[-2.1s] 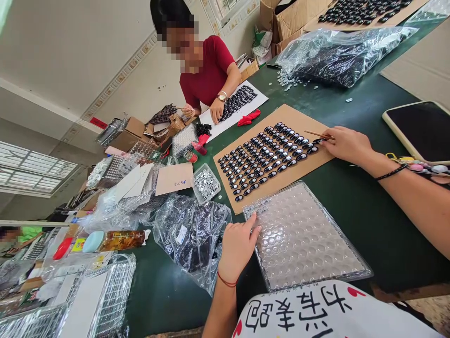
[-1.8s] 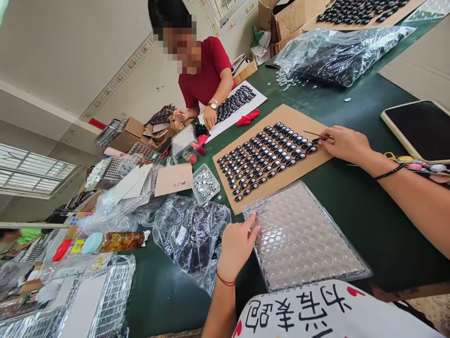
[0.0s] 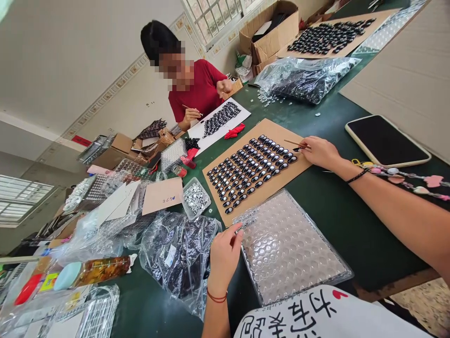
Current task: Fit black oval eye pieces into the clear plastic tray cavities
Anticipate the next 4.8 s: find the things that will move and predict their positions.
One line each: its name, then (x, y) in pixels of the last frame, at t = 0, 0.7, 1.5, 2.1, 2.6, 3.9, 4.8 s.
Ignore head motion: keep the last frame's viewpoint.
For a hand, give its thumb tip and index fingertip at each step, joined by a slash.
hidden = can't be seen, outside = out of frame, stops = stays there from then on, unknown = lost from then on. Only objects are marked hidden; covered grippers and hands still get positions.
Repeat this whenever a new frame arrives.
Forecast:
wooden pick-up stick: (295, 144) (297, 146) (309, 131) (326, 138) (270, 202) (284, 243) (306, 250)
left hand: (240, 232)/(242, 225) (243, 232)/(245, 226) (241, 233)/(245, 227) (226, 224)/(228, 219) (235, 231)/(238, 225) (253, 243)/(256, 238) (220, 252)/(225, 240)
right hand: (303, 150)/(300, 148) (304, 149)/(300, 152) (309, 137)/(314, 143) (312, 136)/(301, 146) (258, 212)/(260, 213) (266, 246)/(266, 252) (285, 251)/(279, 259)

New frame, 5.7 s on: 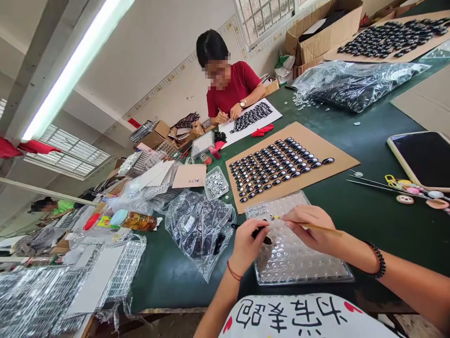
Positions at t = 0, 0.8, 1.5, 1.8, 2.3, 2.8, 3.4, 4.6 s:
wooden pick-up stick: (308, 226) (309, 214) (294, 227) (291, 230) (289, 237) (278, 205) (275, 211) (322, 143)
black oval eye piece: (256, 232) (262, 219) (266, 223) (264, 225) (264, 229) (266, 229) (264, 223) (322, 152)
black oval eye piece: hidden (253, 231) hidden hidden hidden hidden hidden (246, 212)
left hand: (267, 230)/(271, 227) (260, 218)/(263, 219) (276, 229)/(276, 222) (276, 231)/(277, 222) (277, 231)/(280, 226) (277, 230)/(279, 227) (271, 224)/(270, 218) (246, 216)/(244, 205)
right hand: (288, 223)/(285, 226) (289, 214)/(285, 217) (281, 226)/(278, 229) (278, 230)/(278, 233) (278, 233)/(279, 240) (276, 212)/(281, 221) (277, 224)/(272, 220) (326, 151)/(323, 152)

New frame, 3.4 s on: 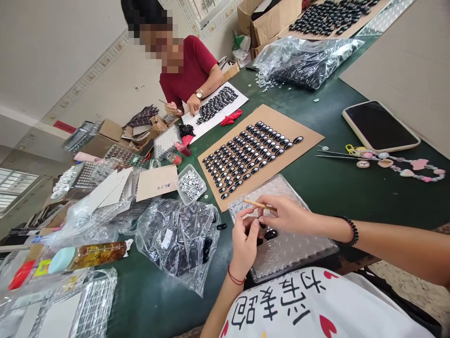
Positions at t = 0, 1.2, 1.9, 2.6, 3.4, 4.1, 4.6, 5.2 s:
wooden pick-up stick: (259, 205) (291, 125) (275, 125) (255, 198) (269, 214) (273, 206) (283, 194) (272, 215)
black oval eye piece: (250, 223) (292, 134) (292, 136) stops
black oval eye piece: hidden (228, 211) (221, 223) hidden hidden hidden hidden (240, 227)
left hand: (257, 220)/(255, 213) (230, 215)/(226, 205) (217, 210)/(224, 215) (237, 216)/(243, 217) (239, 216)/(244, 223) (236, 214)/(240, 211) (205, 202)/(212, 195) (256, 222)/(254, 219)
right hand: (263, 218)/(258, 215) (295, 132)/(292, 133) (270, 134)/(268, 150) (247, 205)/(250, 207) (255, 221)/(255, 220) (257, 209)/(260, 213) (267, 199)/(267, 208) (258, 218)/(261, 223)

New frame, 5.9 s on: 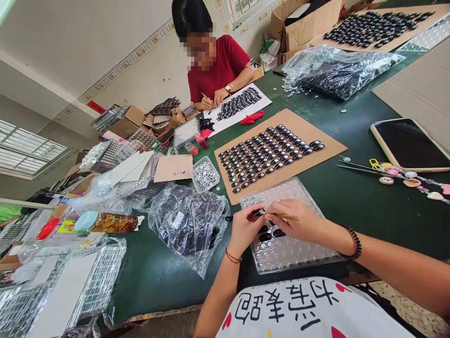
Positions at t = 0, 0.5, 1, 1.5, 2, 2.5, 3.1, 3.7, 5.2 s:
wooden pick-up stick: (281, 215) (282, 199) (267, 203) (316, 121) (313, 130) (261, 185) (283, 192) (298, 186) (286, 210)
black oval eye piece: (256, 213) (264, 221) (260, 213) (310, 134) (310, 140) stops
black oval eye piece: (272, 219) (272, 219) (274, 219) (275, 220) (273, 217) (249, 206) (249, 213) hidden (256, 216)
left hand: (266, 216)/(265, 207) (264, 210)/(267, 212) (261, 210)/(260, 204) (273, 216)/(272, 208) (281, 221)/(278, 213) (252, 208)/(252, 201) (259, 210)/(261, 204) (228, 189)/(236, 188) (271, 216)/(269, 214)
right hand: (270, 214)/(272, 220) (271, 196)/(277, 214) (266, 213)/(264, 215) (316, 132)/(311, 132) (313, 133)/(313, 137) (255, 188)/(262, 194) (272, 198)/(274, 207) (286, 189)/(283, 198) (276, 212)/(275, 215)

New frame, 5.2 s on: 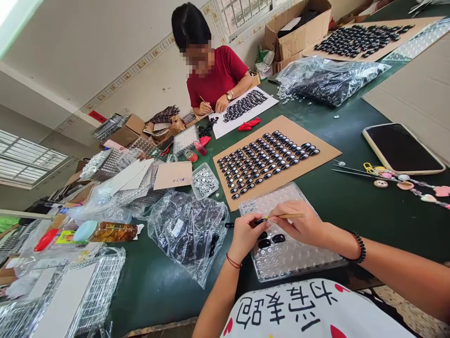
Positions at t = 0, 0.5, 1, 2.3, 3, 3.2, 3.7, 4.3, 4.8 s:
wooden pick-up stick: (283, 216) (279, 220) (277, 220) hidden (274, 207) stops
black oval eye piece: (255, 223) (259, 221) (258, 223) (259, 218) (265, 234) (265, 233) (302, 135) (301, 141) (301, 143)
left hand: (270, 223)/(268, 220) (270, 223)/(269, 214) (270, 223)/(271, 220) (266, 219)/(266, 212) (272, 237)/(263, 231) (270, 235)/(263, 228) (230, 228)/(232, 222) (231, 224)/(233, 223) (234, 230)/(235, 223)
right hand: (274, 218)/(273, 222) (271, 222)/(271, 225) (270, 221)/(272, 226) (269, 210)/(270, 212) (276, 235)/(271, 230) (276, 233)/(267, 234) (303, 132)/(303, 132) (300, 139)/(300, 140) (271, 191)/(261, 182)

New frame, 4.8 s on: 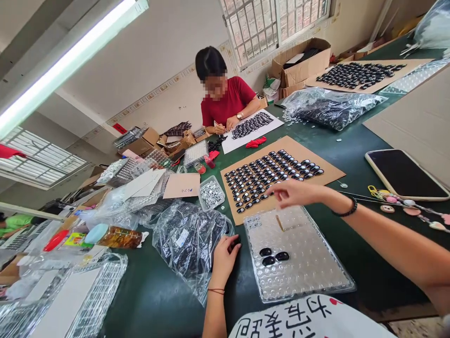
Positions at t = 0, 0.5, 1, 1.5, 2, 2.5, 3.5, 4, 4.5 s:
wooden pick-up stick: (280, 223) (286, 226) (279, 212) (268, 209) (281, 212) (284, 216) (288, 224) (286, 223) (284, 224)
black oval eye piece: (233, 245) (238, 247) (238, 246) (233, 243) hidden hidden (254, 232) (252, 234) (256, 235)
left hand: (239, 244)/(240, 236) (241, 249)/(245, 241) (242, 248)/(245, 240) (237, 244)/(235, 240) (240, 240)/(239, 247) (265, 224)/(266, 230) (264, 227)/(264, 223) (260, 225)/(262, 229) (264, 228)/(264, 220)
right hand: (277, 205)/(267, 196) (288, 229)/(280, 231) (281, 223)/(283, 226) (262, 217)/(269, 225) (270, 218)/(271, 224) unknown

